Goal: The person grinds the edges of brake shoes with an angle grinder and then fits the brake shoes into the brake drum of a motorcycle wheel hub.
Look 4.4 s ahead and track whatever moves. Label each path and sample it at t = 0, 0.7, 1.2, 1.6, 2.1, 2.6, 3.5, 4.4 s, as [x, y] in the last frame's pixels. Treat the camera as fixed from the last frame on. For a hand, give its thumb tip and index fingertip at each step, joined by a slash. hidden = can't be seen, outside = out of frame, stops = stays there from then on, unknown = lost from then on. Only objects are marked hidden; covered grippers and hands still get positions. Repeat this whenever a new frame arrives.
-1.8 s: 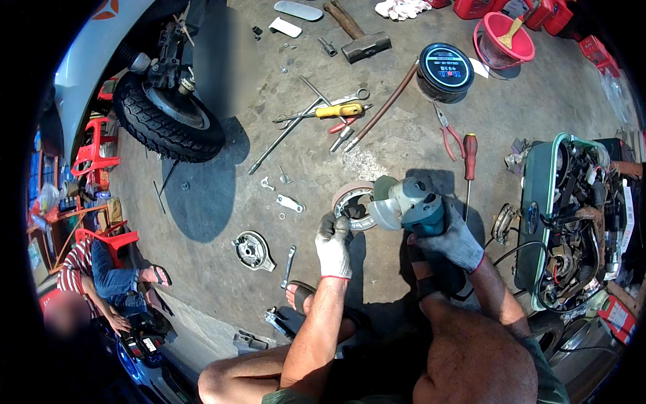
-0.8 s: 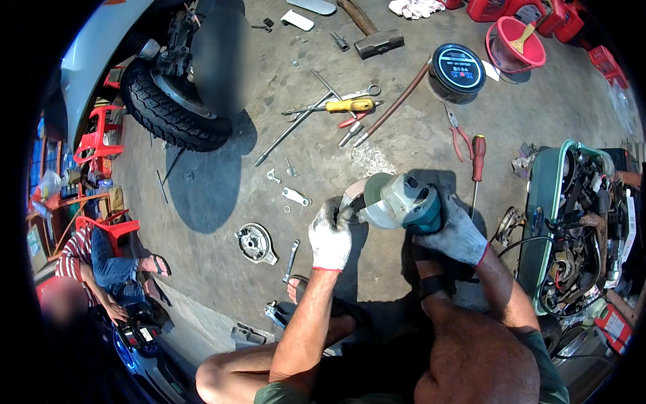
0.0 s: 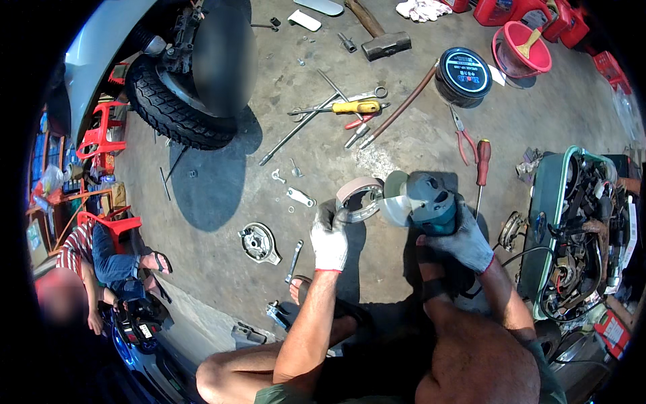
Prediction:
ring-shaped brake shoe pair: [359, 199] [363, 202] [363, 203] [362, 201] [358, 199] [351, 199] [363, 218] [369, 208]
teal angle grinder: [432, 207] [431, 212] [430, 211] [426, 209] [419, 211] [418, 209] [441, 205] [439, 210]
left hand: [343, 209]/[339, 202] [352, 214]/[352, 210] [352, 216]/[352, 215] [350, 214]/[346, 206] [351, 210]/[346, 202] [343, 209]/[338, 206] [351, 215]/[340, 202] [355, 216]/[356, 214]
right hand: [426, 241]/[442, 197] [425, 245]/[439, 205] [425, 244]/[438, 199] [422, 243]/[437, 192] [420, 241]/[430, 193] [421, 238]/[432, 185] [431, 237]/[447, 198] [430, 242]/[449, 202]

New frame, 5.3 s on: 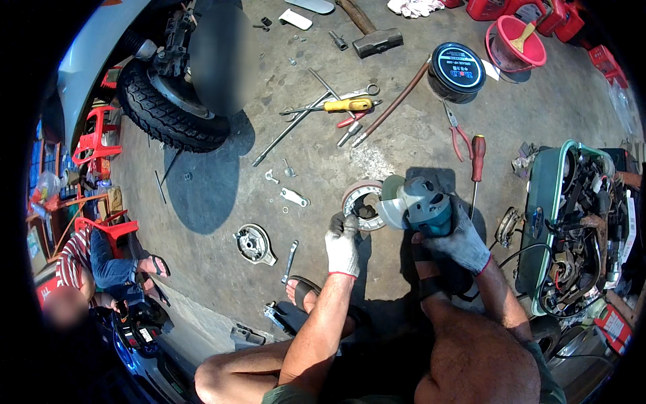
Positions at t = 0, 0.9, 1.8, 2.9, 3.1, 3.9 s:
right hand: [423, 242]/[442, 196] [418, 240]/[433, 188] [421, 236]/[432, 188] [424, 242]/[439, 200] [424, 242]/[436, 200] [418, 242]/[431, 189]

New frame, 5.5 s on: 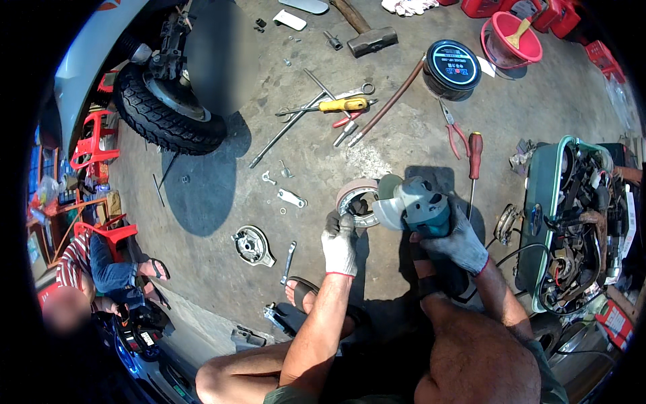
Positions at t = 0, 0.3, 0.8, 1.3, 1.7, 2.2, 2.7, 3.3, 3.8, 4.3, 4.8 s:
teal angle grinder: [426, 209] [426, 208] [421, 204] [410, 207] [410, 206] [439, 201] [435, 203] [432, 205] [426, 205] [426, 205] [420, 202]
left hand: [348, 214]/[349, 210] [349, 214]/[351, 214] [344, 211]/[340, 208] [346, 208]/[340, 202] [344, 209]/[337, 203] [375, 221]/[361, 213] [354, 214]/[344, 210] [350, 215]/[349, 213] [355, 215]/[354, 218] [354, 215]/[352, 214] [352, 215]/[348, 209]
right hand: [423, 242]/[436, 200] [422, 242]/[434, 199] [418, 240]/[428, 190] [414, 239]/[421, 187] [415, 237]/[425, 184] [437, 231]/[444, 198] [426, 235]/[442, 195] [425, 238]/[441, 196] [423, 238]/[435, 196] [422, 238]/[435, 192] [416, 238]/[430, 188]

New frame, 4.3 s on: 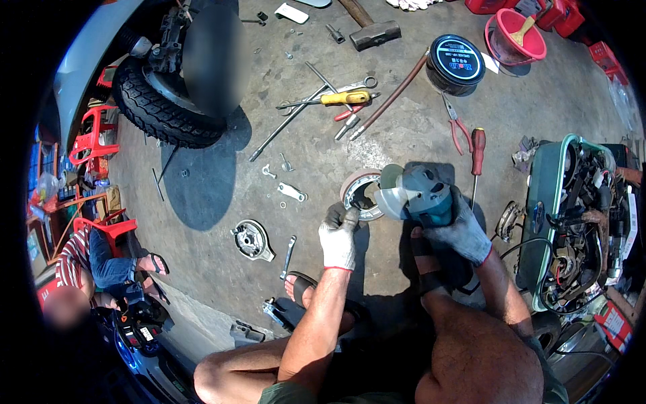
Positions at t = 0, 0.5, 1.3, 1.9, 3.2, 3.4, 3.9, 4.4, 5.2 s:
teal angle grinder: [428, 200] [423, 197] [415, 202] [436, 200] [426, 199] [422, 200] [414, 202] [431, 197] [430, 201]
left hand: [355, 210]/[353, 209] [353, 210]/[349, 204] [354, 203]/[346, 197] [350, 208]/[347, 214] [350, 210]/[345, 202] [348, 210]/[344, 201] [350, 205]/[345, 196] [343, 207]/[339, 203] [353, 210]/[351, 213]

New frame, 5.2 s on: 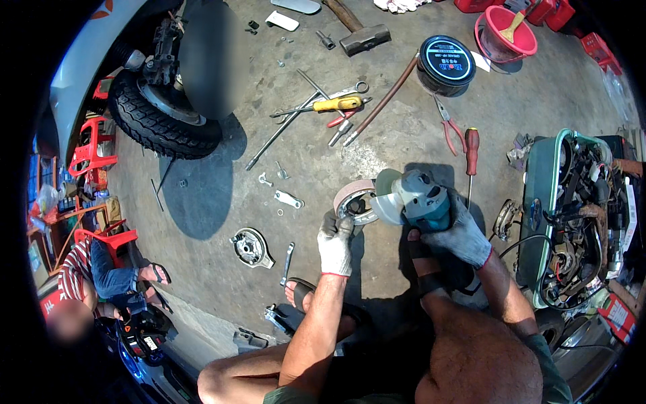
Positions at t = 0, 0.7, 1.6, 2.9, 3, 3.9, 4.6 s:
ring-shaped brake shoe pair: [356, 202] [353, 200] [345, 201] [346, 200] [347, 200] [346, 184] [338, 182]
teal angle grinder: [425, 203] [422, 203] [408, 205] [502, 166] [524, 148] [540, 100] [540, 101]
left hand: [349, 215]/[347, 218] [344, 215]/[339, 207] [345, 210]/[339, 202] [341, 223]/[333, 212] [342, 222]/[334, 212] [336, 200]/[332, 193] [330, 204]/[320, 190]
right hand: [422, 238]/[437, 190] [421, 236]/[432, 185] [412, 238]/[420, 184] [487, 179]/[512, 160] [509, 153]/[532, 140] [542, 75]/[545, 80] [502, 117]/[513, 109]

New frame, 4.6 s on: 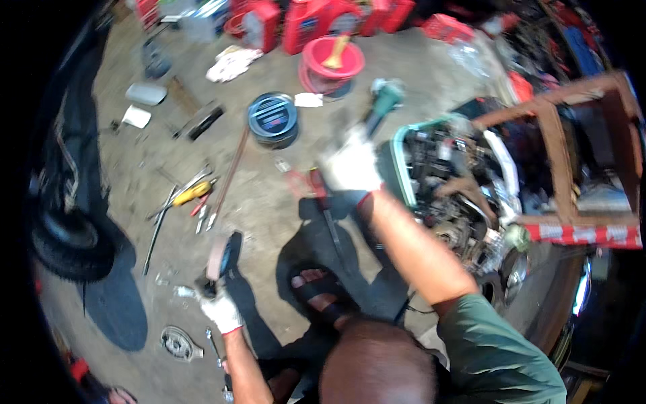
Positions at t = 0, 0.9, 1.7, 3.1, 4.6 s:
ring-shaped brake shoe pair: [217, 260] [220, 245] [228, 264] [270, 283] [265, 284]
left hand: [218, 281]/[206, 272] [222, 268]/[212, 266] [238, 286]/[228, 288] [261, 307]/[252, 296] [256, 305]/[245, 291]
right hand: [333, 148]/[343, 135] [487, 268]/[478, 270] [492, 84]/[491, 90] [280, 275]/[266, 259] [284, 270]/[271, 255]

